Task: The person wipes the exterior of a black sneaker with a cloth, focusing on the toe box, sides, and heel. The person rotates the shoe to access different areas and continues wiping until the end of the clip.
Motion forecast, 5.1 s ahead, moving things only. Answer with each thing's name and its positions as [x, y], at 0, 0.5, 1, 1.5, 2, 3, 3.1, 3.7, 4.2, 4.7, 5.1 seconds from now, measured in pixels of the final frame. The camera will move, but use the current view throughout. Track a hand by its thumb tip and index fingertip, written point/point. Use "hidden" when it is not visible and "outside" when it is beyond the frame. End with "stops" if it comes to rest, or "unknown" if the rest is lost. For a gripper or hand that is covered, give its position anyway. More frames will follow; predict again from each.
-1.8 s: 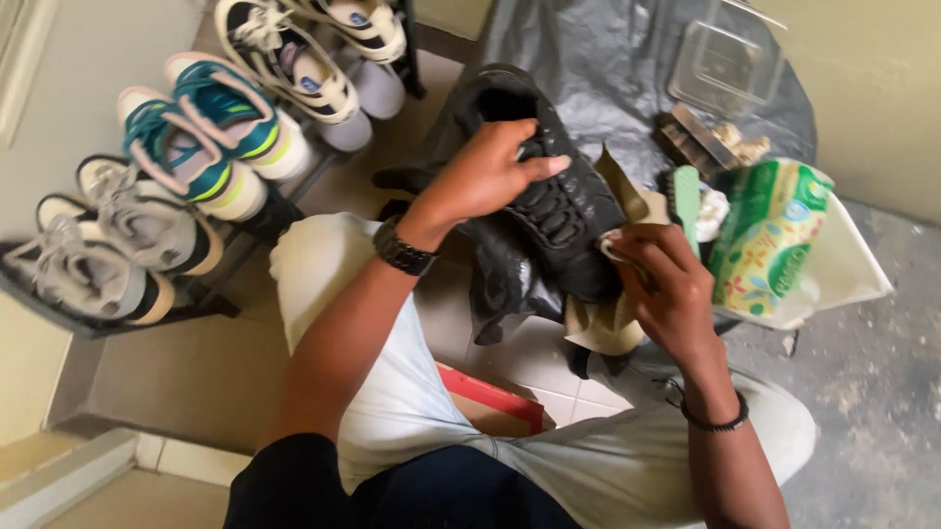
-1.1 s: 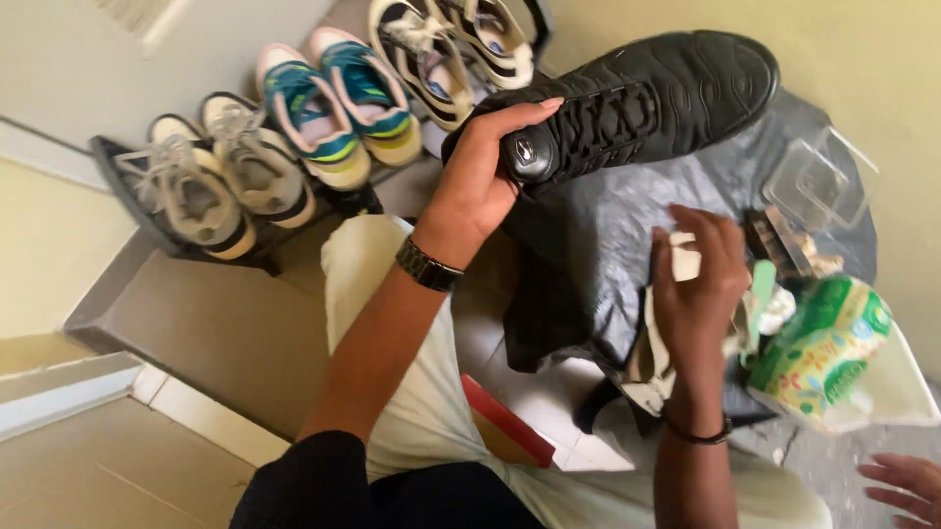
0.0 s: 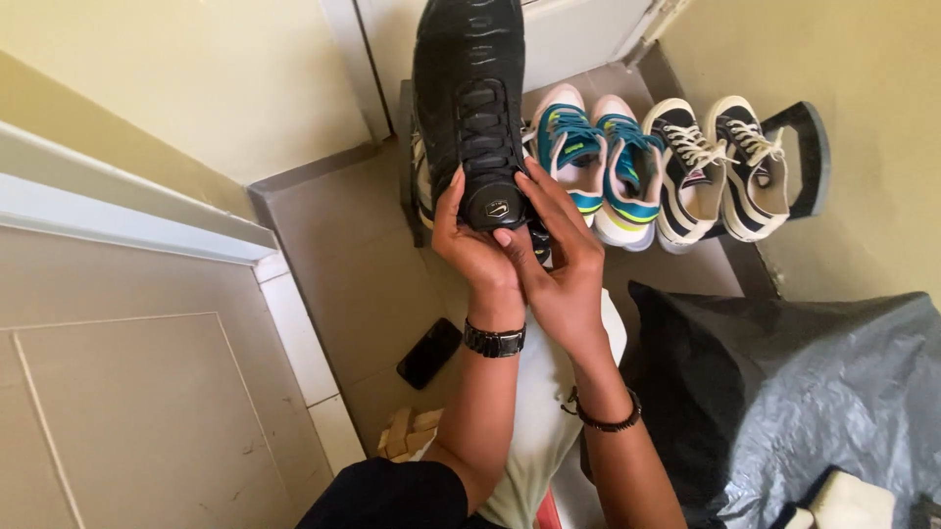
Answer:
black sneaker: [473, 103] [478, 104] [505, 110] [678, 160] outside outside outside outside outside outside outside
beige cloth: [845, 504] [845, 504] [845, 504] [845, 504] outside outside outside outside outside outside outside
left hand: [457, 182]/[458, 171] [454, 173]/[459, 160] [479, 168]/[481, 156] [623, 203]/[632, 191] [855, 363]/[867, 358] [932, 495]/outside [931, 487]/[938, 495] [930, 480]/outside [923, 470]/[935, 498] [934, 478]/outside [940, 483]/outside
right hand: [500, 228]/[519, 175] [504, 217]/[515, 169] [526, 219]/[526, 177] [646, 276]/[680, 238] outside outside outside outside outside outside outside

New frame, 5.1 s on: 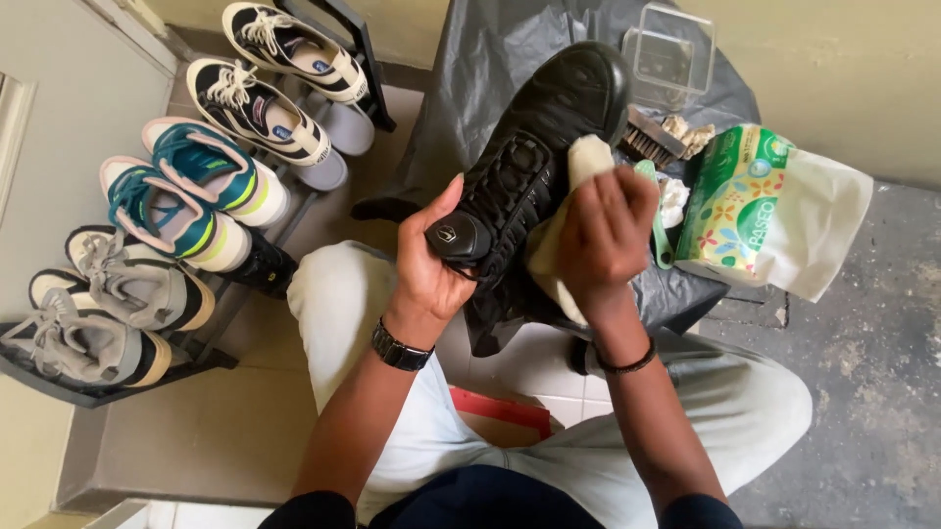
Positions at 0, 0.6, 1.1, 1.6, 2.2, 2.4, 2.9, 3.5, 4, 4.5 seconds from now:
black sneaker: [529, 154] [529, 158] [516, 159] [517, 167] [520, 147] [546, 169] [564, 185] [562, 195] [562, 189] [550, 224]
beige cloth: [570, 220] [572, 225] [575, 194] [576, 222] [589, 234] [605, 240] [615, 233] [596, 250] [599, 248] [621, 256]
left hand: [457, 177]/[511, 180] [464, 178]/[504, 175] [451, 192]/[475, 174] [465, 193]/[477, 176] [435, 167]/[452, 143] [473, 170]/[516, 171] [506, 162]/[551, 181] [584, 200]/[574, 214] [542, 255]/[531, 239] [520, 224]/[519, 225]
right hand: [586, 181]/[572, 193] [593, 177]/[578, 182] [599, 145]/[584, 135] [599, 182]/[579, 162] [650, 210]/[638, 203] [627, 207]/[632, 187] [619, 188]/[626, 171] [607, 177]/[622, 151] [625, 180]/[636, 154] [638, 198]/[645, 170]

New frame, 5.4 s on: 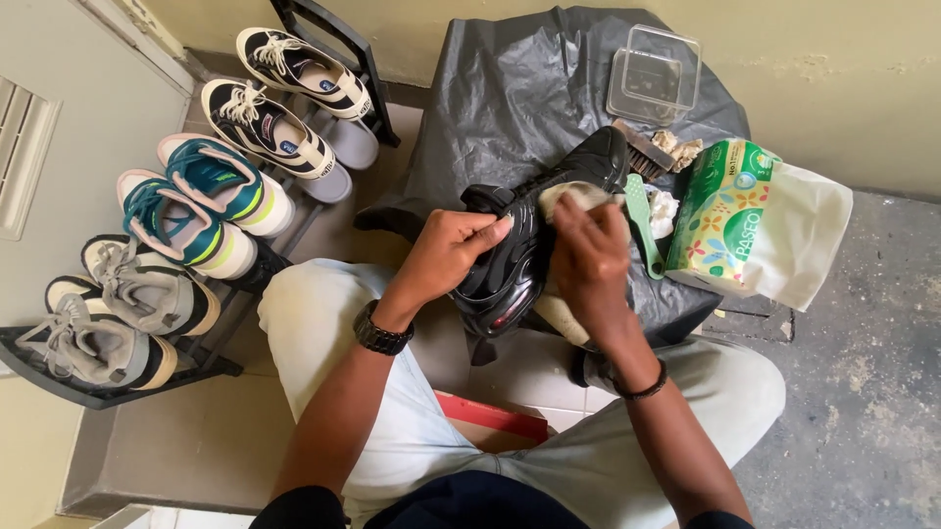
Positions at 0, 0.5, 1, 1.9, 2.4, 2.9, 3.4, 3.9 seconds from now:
left hand: [501, 224]/[497, 253] [507, 229]/[495, 259] [509, 231]/[500, 256] [506, 228]/[498, 258] [497, 216]/[471, 257] [495, 213]/[476, 256] [498, 217]/[470, 259] [495, 212]/[468, 258]
right hand: [568, 221]/[551, 206] [561, 211]/[540, 197] [564, 212]/[534, 199] [584, 221]/[562, 200] [575, 238]/[560, 225] [554, 262]/[537, 248] [572, 246]/[553, 231] [551, 269]/[530, 253]

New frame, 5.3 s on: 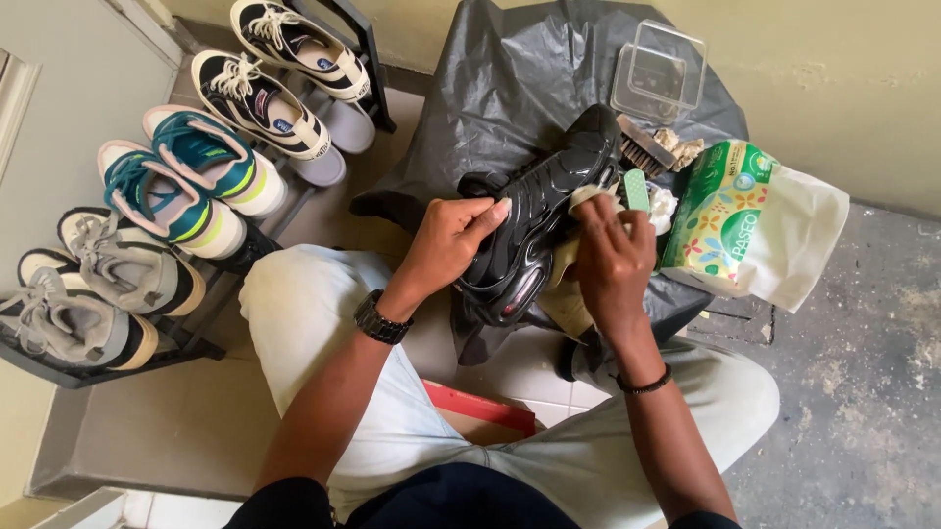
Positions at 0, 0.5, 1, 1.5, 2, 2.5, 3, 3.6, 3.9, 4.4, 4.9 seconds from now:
beige cloth: [573, 257] [575, 257] [570, 237] [569, 241] [570, 238] [576, 256] [569, 243] [566, 249] [578, 243] [570, 241] [564, 241]
right hand: [590, 215]/[576, 204] [592, 212]/[575, 202] [540, 251]/[520, 239] [563, 213]/[541, 190] [526, 271]/[505, 253] [605, 192]/[590, 168] [523, 281]/[500, 271] [516, 299]/[494, 289] [555, 255]/[537, 246] [536, 278]/[512, 260] [543, 254]/[521, 237]

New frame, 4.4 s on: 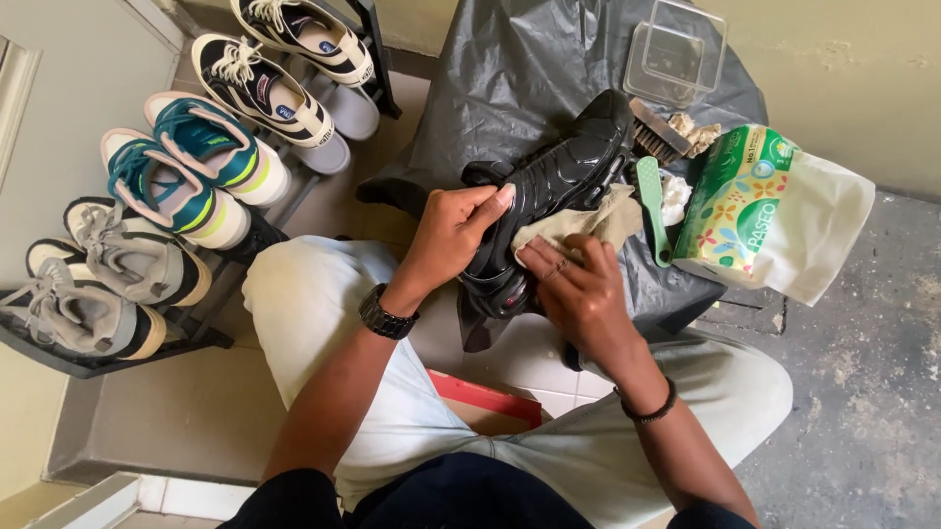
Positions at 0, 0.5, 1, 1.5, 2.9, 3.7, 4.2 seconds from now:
black sneaker: [541, 198] [545, 194] [540, 201] [543, 197] [506, 134] [533, 114] [522, 103]
beige cloth: [581, 232] [574, 232] [575, 237] [581, 231] [658, 241] [620, 249] [601, 217]
left hand: [509, 189]/[473, 238] [514, 193]/[477, 240] [518, 193]/[482, 242] [509, 187]/[479, 239] [511, 213]/[470, 223] [533, 160]/[527, 125] [537, 162]/[522, 134]
right hand: [544, 270]/[520, 251] [552, 245]/[530, 228] [567, 220]/[545, 202] [561, 254]/[525, 242] [722, 246]/[775, 172] [673, 225]/[662, 201] [526, 223]/[568, 160]

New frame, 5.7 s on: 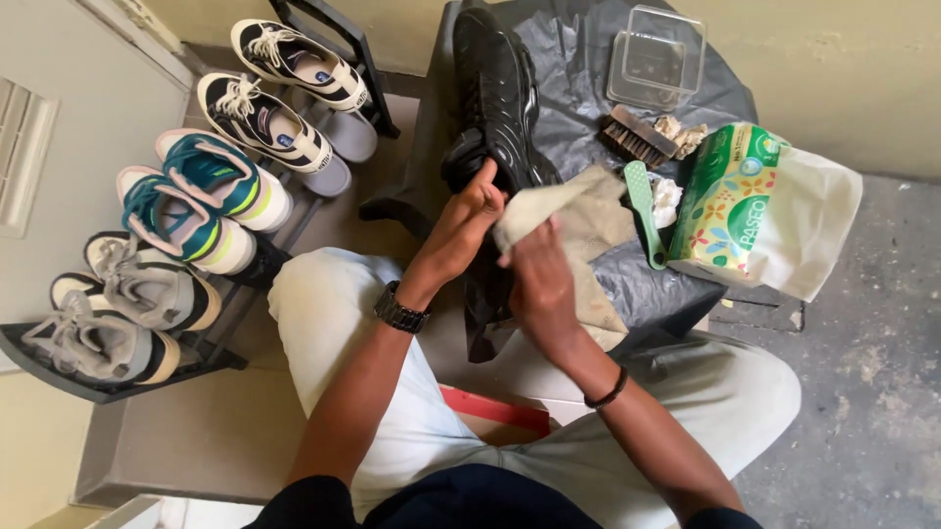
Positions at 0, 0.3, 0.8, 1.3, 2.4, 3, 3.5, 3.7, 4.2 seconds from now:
black sneaker: [493, 125] [496, 127] [496, 122] [495, 145] [474, 139] [513, 155] [605, 213] [620, 225] [606, 189]
beige cloth: [573, 235] [565, 254] [564, 248] [604, 267] [580, 228] [626, 255] [650, 278] [667, 326] [646, 308]
left hand: [490, 180]/[493, 152] [485, 192]/[488, 170] [491, 185]/[492, 158] [498, 204]/[484, 153] [470, 207]/[462, 148] [503, 197]/[482, 94] [582, 132]/[579, 135] [616, 131]/[559, 75] [659, 219]/[586, 87]
right hand: [502, 253]/[508, 231] [478, 275]/[482, 249] [482, 280]/[486, 252] [693, 264]/[671, 251] [548, 277]/[531, 252] [690, 239]/[686, 210] [717, 257]/[745, 239] [703, 317]/[721, 189] [639, 224]/[642, 165]

